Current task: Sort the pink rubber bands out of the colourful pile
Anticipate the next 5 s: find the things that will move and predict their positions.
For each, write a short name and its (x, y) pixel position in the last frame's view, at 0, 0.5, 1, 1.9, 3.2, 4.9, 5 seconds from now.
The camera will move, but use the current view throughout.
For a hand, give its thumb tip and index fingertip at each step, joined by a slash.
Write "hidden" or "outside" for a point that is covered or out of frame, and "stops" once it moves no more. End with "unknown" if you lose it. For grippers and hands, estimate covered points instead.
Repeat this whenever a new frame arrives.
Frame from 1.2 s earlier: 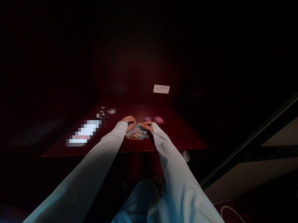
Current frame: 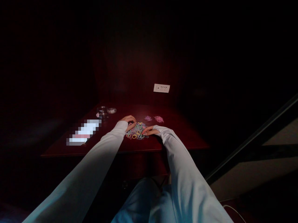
pink rubber band: hidden (143, 135) (143, 125) (139, 122) (138, 122) (139, 118) (139, 118)
left hand: (135, 122)/(135, 124) (135, 122)/(135, 124) (136, 123)/(136, 124) (137, 122)/(137, 123) (136, 121)/(137, 123) (132, 117)/(132, 120) (132, 116)/(132, 120)
right hand: (143, 135)/(142, 134) (143, 139)/(144, 137) (142, 125)/(143, 125) (136, 122)/(138, 123) unknown

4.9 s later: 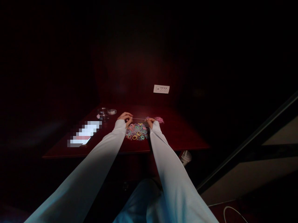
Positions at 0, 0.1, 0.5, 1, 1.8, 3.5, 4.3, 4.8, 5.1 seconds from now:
pink rubber band: (139, 119) (139, 119) (139, 122) (147, 119) hidden hidden hidden hidden hidden
left hand: (131, 118)/(132, 121) (131, 117)/(131, 121) (136, 122)/(136, 125) (137, 123)/(137, 125) (137, 122)/(137, 123) (136, 123)/(137, 125) (136, 127)/(136, 126) (138, 124)/(138, 124) (139, 124)/(139, 124)
right hand: (144, 117)/(145, 122) (145, 117)/(145, 121) (139, 121)/(141, 125) (146, 118)/(146, 121) (160, 116)/(155, 119) (138, 123)/(139, 126) (137, 127)/(139, 128) (140, 122)/(141, 125) (139, 123)/(141, 126)

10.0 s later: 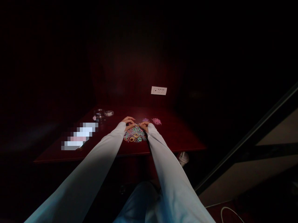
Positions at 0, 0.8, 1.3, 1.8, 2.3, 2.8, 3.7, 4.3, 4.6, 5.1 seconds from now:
pink rubber band: (138, 125) (148, 120) (150, 122) hidden hidden hidden hidden hidden hidden hidden
pink rubber band: hidden hidden hidden hidden hidden hidden (136, 130) (138, 124) stops
right hand: (138, 123)/(140, 126) (148, 117)/(146, 121) (149, 120)/(147, 121) (152, 119)/(150, 119) (143, 119)/(142, 128) (137, 122)/(136, 128) (134, 131)/(134, 129) (135, 124)/(137, 125) (135, 124)/(136, 125) (135, 122)/(135, 124)

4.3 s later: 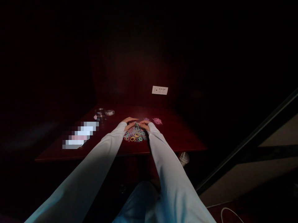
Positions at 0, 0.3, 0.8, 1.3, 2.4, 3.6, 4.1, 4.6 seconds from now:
left hand: (136, 122)/(138, 121) (136, 123)/(136, 125) stops

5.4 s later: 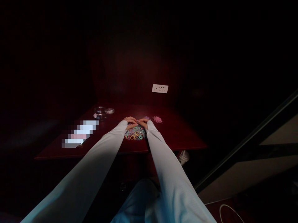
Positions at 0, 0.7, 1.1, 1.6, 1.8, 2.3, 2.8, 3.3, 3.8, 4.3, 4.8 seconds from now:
pink rubber band: (138, 122) (141, 120) (140, 121) (138, 122) (137, 122) (138, 122) (140, 123) (140, 120) (139, 121) (137, 121) (151, 117)
right hand: (136, 121)/(138, 122) (139, 117)/(142, 121) (138, 119)/(141, 121) (136, 120)/(138, 122) (136, 120)/(138, 122) (136, 120)/(138, 122) (141, 118)/(143, 122) (139, 118)/(143, 121) (139, 117)/(140, 121) (136, 121)/(138, 124) (152, 115)/(150, 119)

